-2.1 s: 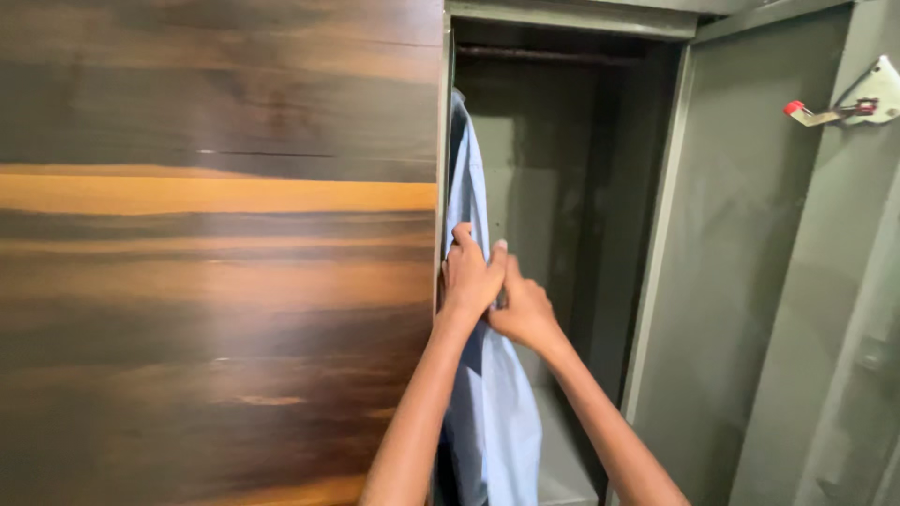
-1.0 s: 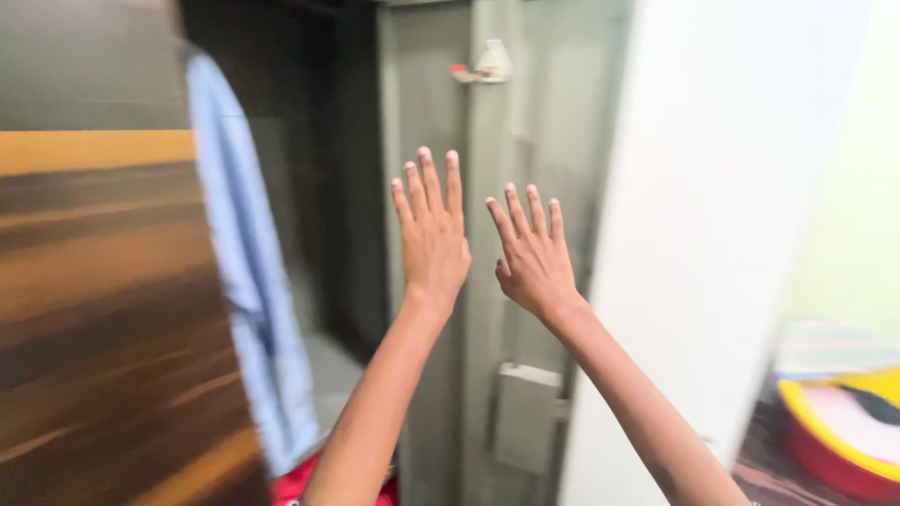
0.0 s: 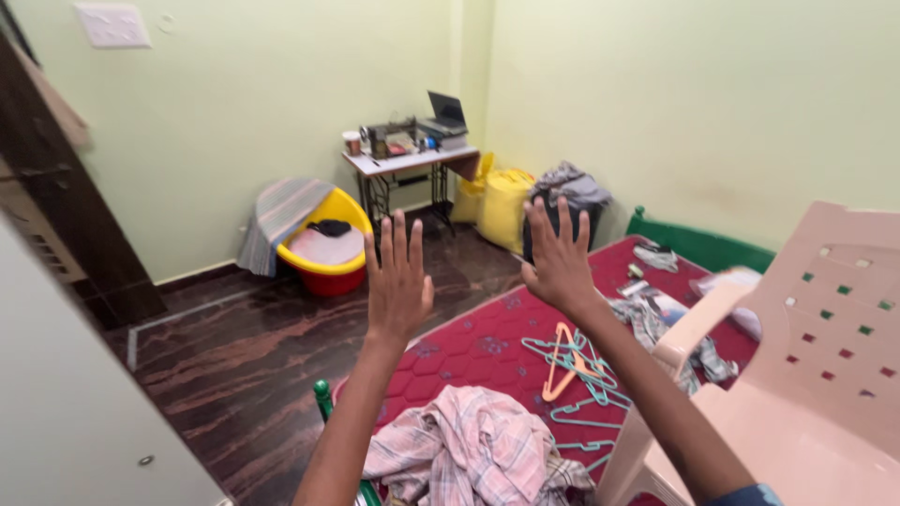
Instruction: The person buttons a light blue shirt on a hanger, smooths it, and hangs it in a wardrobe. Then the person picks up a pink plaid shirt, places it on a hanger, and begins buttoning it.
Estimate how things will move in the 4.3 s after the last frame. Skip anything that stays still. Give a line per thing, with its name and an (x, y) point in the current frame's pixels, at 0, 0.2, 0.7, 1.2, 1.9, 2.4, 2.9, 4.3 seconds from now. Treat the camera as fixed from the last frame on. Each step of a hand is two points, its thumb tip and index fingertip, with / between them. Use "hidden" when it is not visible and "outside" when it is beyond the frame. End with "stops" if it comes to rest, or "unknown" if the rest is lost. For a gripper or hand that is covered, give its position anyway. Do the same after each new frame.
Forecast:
pink plaid shirt: (464, 447) (464, 447) (464, 447) (474, 421) (578, 347) (657, 417) (701, 429) outside
left hand: (429, 278)/(415, 218) (438, 325)/(426, 274) (449, 406)/(444, 364) (439, 392)/(430, 351) (652, 353)/(626, 315) (680, 275)/(670, 273) (745, 288)/(769, 287) outside
right hand: (524, 265)/(532, 203) (522, 331)/(535, 280) (471, 436)/(506, 388) (519, 364)/(524, 353) (652, 218)/(646, 218) (737, 295)/(725, 292) (819, 433)/(843, 424) outside

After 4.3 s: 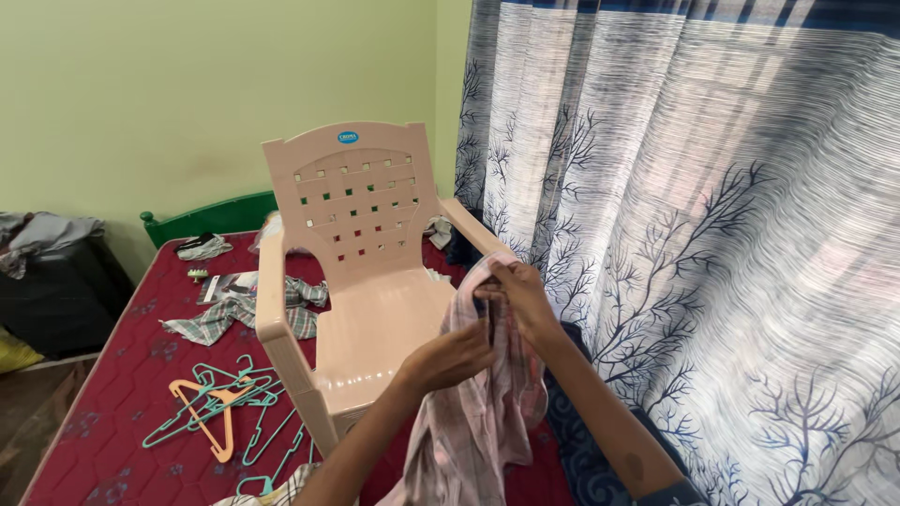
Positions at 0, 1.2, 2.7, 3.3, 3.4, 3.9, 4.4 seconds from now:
pink plaid shirt: (475, 401) (465, 437) (389, 359) (451, 356) (458, 362) (453, 357) (437, 300)
left hand: (476, 357)/(476, 353) (437, 349)/(434, 348) (394, 333)/(389, 325) (375, 356)/(363, 341) (380, 359)/(366, 347) (375, 346)/(357, 341) (374, 309)/(359, 304)
right hand: (493, 262)/(486, 273) (459, 389)/(446, 373) (447, 341)/(440, 319) (486, 308)/(483, 298) (490, 313)/(485, 291) (486, 312)/(477, 305) (480, 260)/(485, 251)

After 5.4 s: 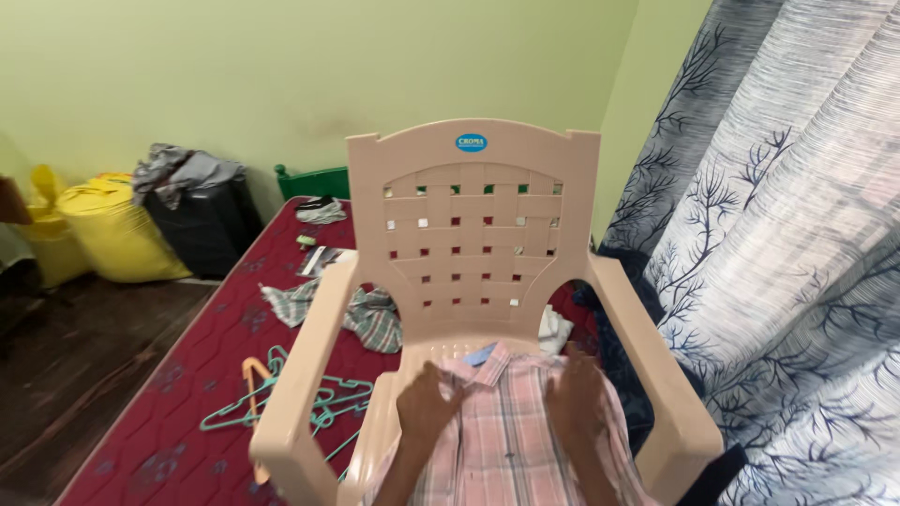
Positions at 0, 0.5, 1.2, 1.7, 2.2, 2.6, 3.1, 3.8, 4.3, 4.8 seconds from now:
pink plaid shirt: (503, 436) (488, 460) (487, 456) (473, 440) (464, 402) (475, 411) (463, 460) (460, 492) (460, 492) (460, 501)
left hand: (469, 387)/(435, 373) (380, 439)/(378, 450) (360, 416)/(350, 416) (378, 394)/(358, 383) (379, 363)/(370, 366) (380, 352)/(363, 346) (362, 495)/(361, 480) outside/(345, 490) outside/(342, 483) outside/(327, 480)
right hand: (548, 379)/(569, 349) (478, 477)/(501, 441) (494, 486)/(516, 452) (458, 379)/(457, 370) (465, 341)/(471, 345) (466, 354)/(473, 334) outside/(469, 473) outside outside outside

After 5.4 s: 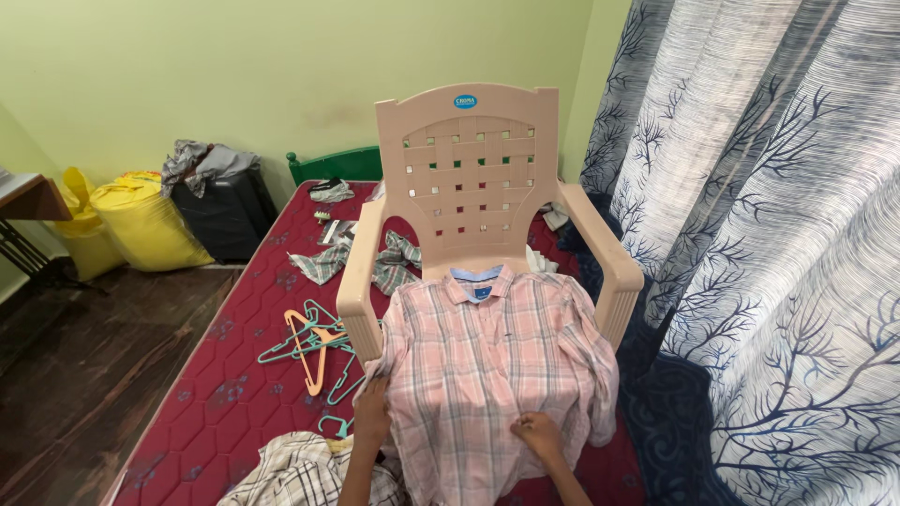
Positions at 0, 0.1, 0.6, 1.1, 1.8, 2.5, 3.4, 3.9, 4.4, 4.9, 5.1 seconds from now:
pink plaid shirt: (485, 379) (487, 377) (482, 360) (473, 345) (477, 348) (483, 346) (492, 354) (495, 349) (483, 352) (485, 358) (486, 365)
left hand: (383, 404)/(388, 369) (389, 399)/(389, 373) (416, 331)/(394, 323) (400, 332)/(382, 327) (365, 302)/(352, 301) (383, 293)/(363, 281) (409, 410)/(419, 370) (433, 385)/(425, 355) (388, 397)/(380, 399) (381, 386)/(378, 392) (363, 374)/(378, 389)
right hand: (504, 424)/(513, 420) (501, 438)/(513, 433) (494, 318)/(499, 309) (485, 310)/(510, 281) (498, 305)/(519, 278) (499, 299)/(520, 274) (555, 391)/(556, 356) (554, 383)/(553, 354) (523, 401)/(522, 385) (494, 417)/(514, 411) (507, 410)/(511, 413)

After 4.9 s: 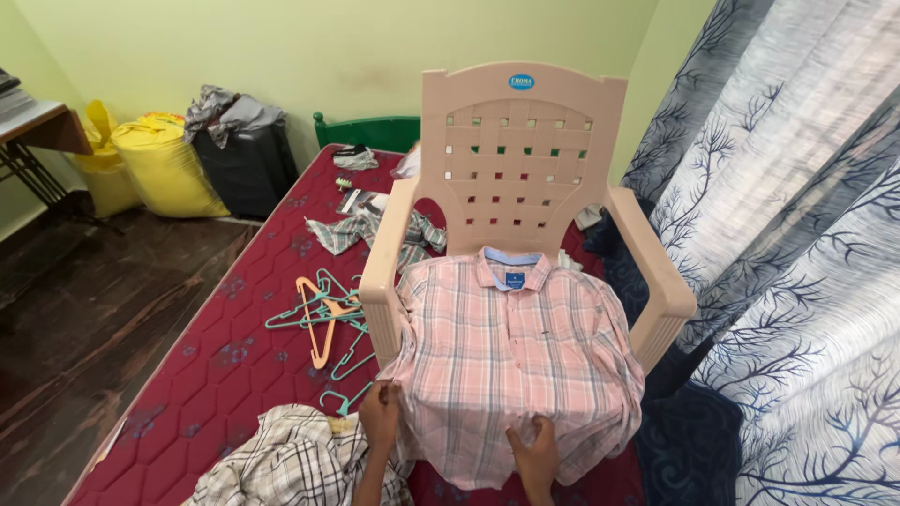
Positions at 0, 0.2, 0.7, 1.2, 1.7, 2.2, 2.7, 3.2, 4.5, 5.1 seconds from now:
teal plastic hanger: (346, 403) (346, 403) (346, 403) (346, 403) (346, 403) (346, 403) (346, 403) (345, 386) (260, 287) (408, 261)
left hand: (396, 377)/(391, 381) (378, 362)/(392, 379) (418, 379)/(412, 375) (530, 388)/(516, 351) (504, 386)/(470, 349) (444, 391)/(438, 363) (274, 362)/(268, 346) (270, 353)/(269, 335) (184, 294)/(181, 282) (354, 277)/(349, 246)
right hand: (510, 423)/(532, 420) (525, 417)/(529, 421) (612, 410)/(631, 406) (648, 408)/(645, 401) (594, 405)/(606, 387) (540, 408)/(532, 377) (352, 378)/(336, 356) (355, 375)/(359, 355) (278, 294)/(274, 282) (463, 268)/(454, 257)

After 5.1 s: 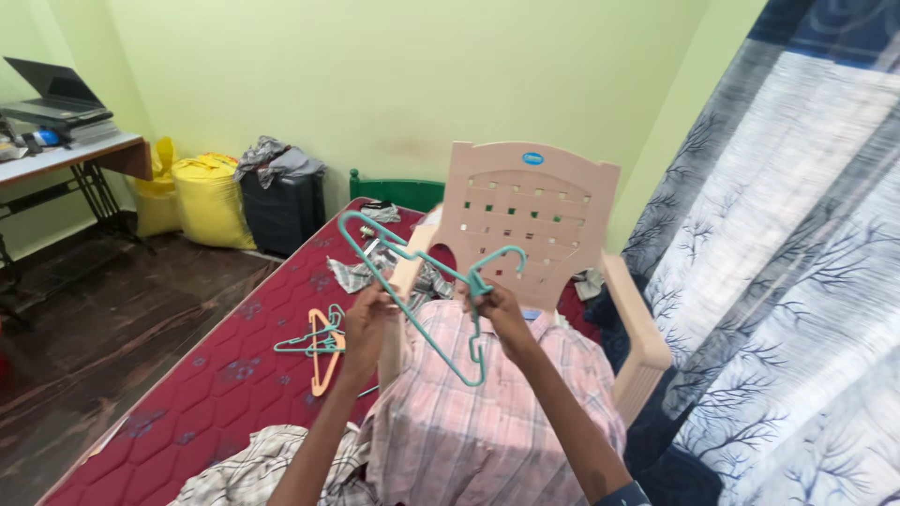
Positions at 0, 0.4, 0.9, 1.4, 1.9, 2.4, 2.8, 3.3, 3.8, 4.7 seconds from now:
pink plaid shirt: (492, 408) (492, 408) (492, 408) (506, 373) (515, 361) (514, 370) (508, 370) (510, 369) (516, 366) (509, 377)
teal plastic hanger: (426, 291) (572, 333) (483, 288) (480, 297) (513, 328) (514, 326) (512, 323) (517, 312) stops
left hand: (383, 295)/(381, 270) (532, 342)/(552, 330) (490, 303)/(491, 308) (477, 307)/(478, 311) (529, 342)/(532, 345) (521, 352)/(506, 355) (487, 329)/(482, 336) (513, 335)/(514, 328) (514, 332)/(502, 335) (503, 334)/(495, 341)
right hand: (472, 303)/(466, 292) (589, 312)/(581, 309) (529, 341)/(526, 325) (555, 333)/(558, 316) (554, 324)/(554, 305) (543, 341)/(542, 334) (543, 340)/(543, 332) (532, 340)/(533, 334) (523, 330)/(523, 326) (518, 342)/(520, 344)

